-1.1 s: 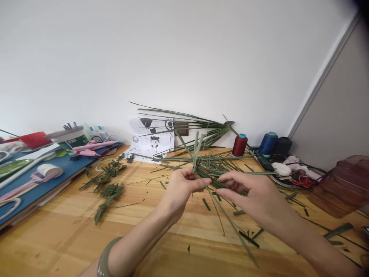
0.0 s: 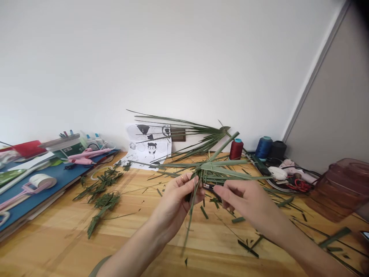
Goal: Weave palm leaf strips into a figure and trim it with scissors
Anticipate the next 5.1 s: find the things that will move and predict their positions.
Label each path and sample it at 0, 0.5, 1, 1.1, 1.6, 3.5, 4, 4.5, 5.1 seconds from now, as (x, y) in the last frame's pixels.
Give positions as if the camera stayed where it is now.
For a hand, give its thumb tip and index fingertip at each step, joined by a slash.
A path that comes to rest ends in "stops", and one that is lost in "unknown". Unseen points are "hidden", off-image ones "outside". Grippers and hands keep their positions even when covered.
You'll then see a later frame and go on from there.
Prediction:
woven green palm leaf figure: (204, 174) (206, 174) (208, 180) (208, 181) (207, 184) (209, 190) stops
left hand: (201, 180)/(199, 182) (203, 184)/(200, 190) (212, 189)/(203, 194) (212, 189)/(203, 195) (213, 193)/(206, 196) (212, 196)/(204, 197) (213, 195)/(209, 198) (211, 194)/(209, 194) (209, 194)/(210, 195)
right hand: (214, 190)/(223, 205) (217, 190)/(211, 183) (215, 186)/(212, 189) (214, 187)/(213, 191) (212, 197)/(215, 194) (218, 198)/(220, 202) (214, 195)/(219, 200) unknown

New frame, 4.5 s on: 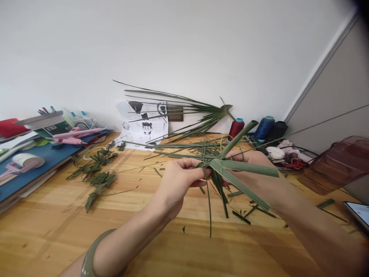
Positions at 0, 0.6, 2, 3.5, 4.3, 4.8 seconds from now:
woven green palm leaf figure: (212, 165) (212, 166) (212, 165) (202, 165) stops

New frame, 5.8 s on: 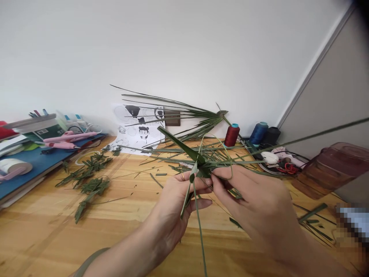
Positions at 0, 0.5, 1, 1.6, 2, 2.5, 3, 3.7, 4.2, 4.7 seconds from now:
woven green palm leaf figure: (202, 166) (203, 165) (200, 171) (206, 168) (208, 171) (205, 168) (206, 169) stops
left hand: (211, 182)/(211, 177) (213, 180)/(209, 175) (212, 183)/(212, 179) (210, 179)/(207, 174) (214, 180)/(215, 175) (216, 177)/(217, 176) (211, 179)/(210, 179) (213, 181)/(212, 183) stops
right hand: (217, 179)/(214, 181) (218, 174)/(212, 178) (216, 171)/(214, 182) (216, 170)/(220, 178) (219, 171)/(222, 181) (217, 171)/(219, 185) (220, 169)/(224, 182) (217, 176)/(226, 184) (216, 174)/(218, 183) (216, 172)/(217, 182)

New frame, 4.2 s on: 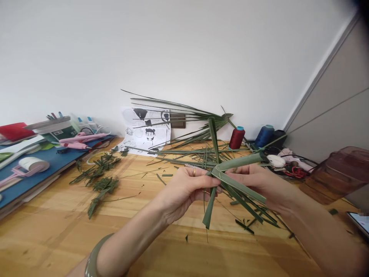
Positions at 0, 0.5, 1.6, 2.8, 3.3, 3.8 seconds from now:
woven green palm leaf figure: (215, 172) (216, 171) (214, 172) (221, 164) (219, 166) (221, 168)
left hand: (221, 182)/(223, 184) (221, 182)/(221, 183) (221, 180)/(224, 181) (223, 176)/(222, 181) (225, 180)/(216, 178) (223, 179)/(217, 179)
right hand: (224, 175)/(226, 183) (224, 173)/(225, 182) (228, 173)/(230, 186) (232, 166)/(230, 172) (222, 172)/(221, 169) (228, 170)/(225, 171)

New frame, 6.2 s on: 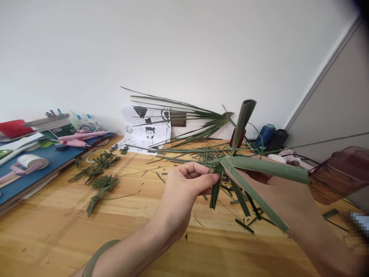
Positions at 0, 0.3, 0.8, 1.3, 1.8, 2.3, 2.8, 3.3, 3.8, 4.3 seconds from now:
woven green palm leaf figure: (224, 165) (224, 166) (219, 168) (219, 164) (220, 164) (221, 162) (222, 161) (220, 159) (215, 158) (212, 164)
left hand: (220, 175)/(214, 178) (220, 175)/(215, 176) (218, 175)/(214, 177) (213, 168)/(214, 174) (215, 170)/(221, 173) (214, 168)/(217, 170) (216, 168)/(225, 171) (213, 166)/(217, 170) (211, 167)/(214, 171) (219, 171)/(209, 157)
right hand: (227, 171)/(231, 175) (231, 176)/(235, 181) (229, 176)/(227, 181) (222, 172)/(223, 171) (222, 175)/(224, 171) (224, 170)/(224, 168) (226, 169)/(225, 172) (225, 167)/(223, 164) (223, 168)/(226, 178) (222, 175)/(225, 185)

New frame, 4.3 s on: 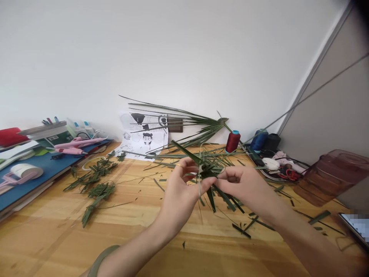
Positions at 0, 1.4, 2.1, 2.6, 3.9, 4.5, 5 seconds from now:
woven green palm leaf figure: (206, 170) (207, 182) (203, 179) (201, 180) (192, 175) (202, 174) (205, 176)
left hand: (212, 177)/(203, 163) (204, 172)/(206, 177) (207, 174)/(208, 178) (209, 175)/(205, 186) (197, 164)/(197, 168) (205, 171)/(214, 172) (207, 172)/(216, 170)
right hand: (216, 181)/(219, 189) (211, 198)/(216, 206) (216, 173)/(216, 178) (215, 178)/(214, 184) (208, 175)/(206, 178) (217, 165)/(219, 176) (216, 167)/(220, 177)

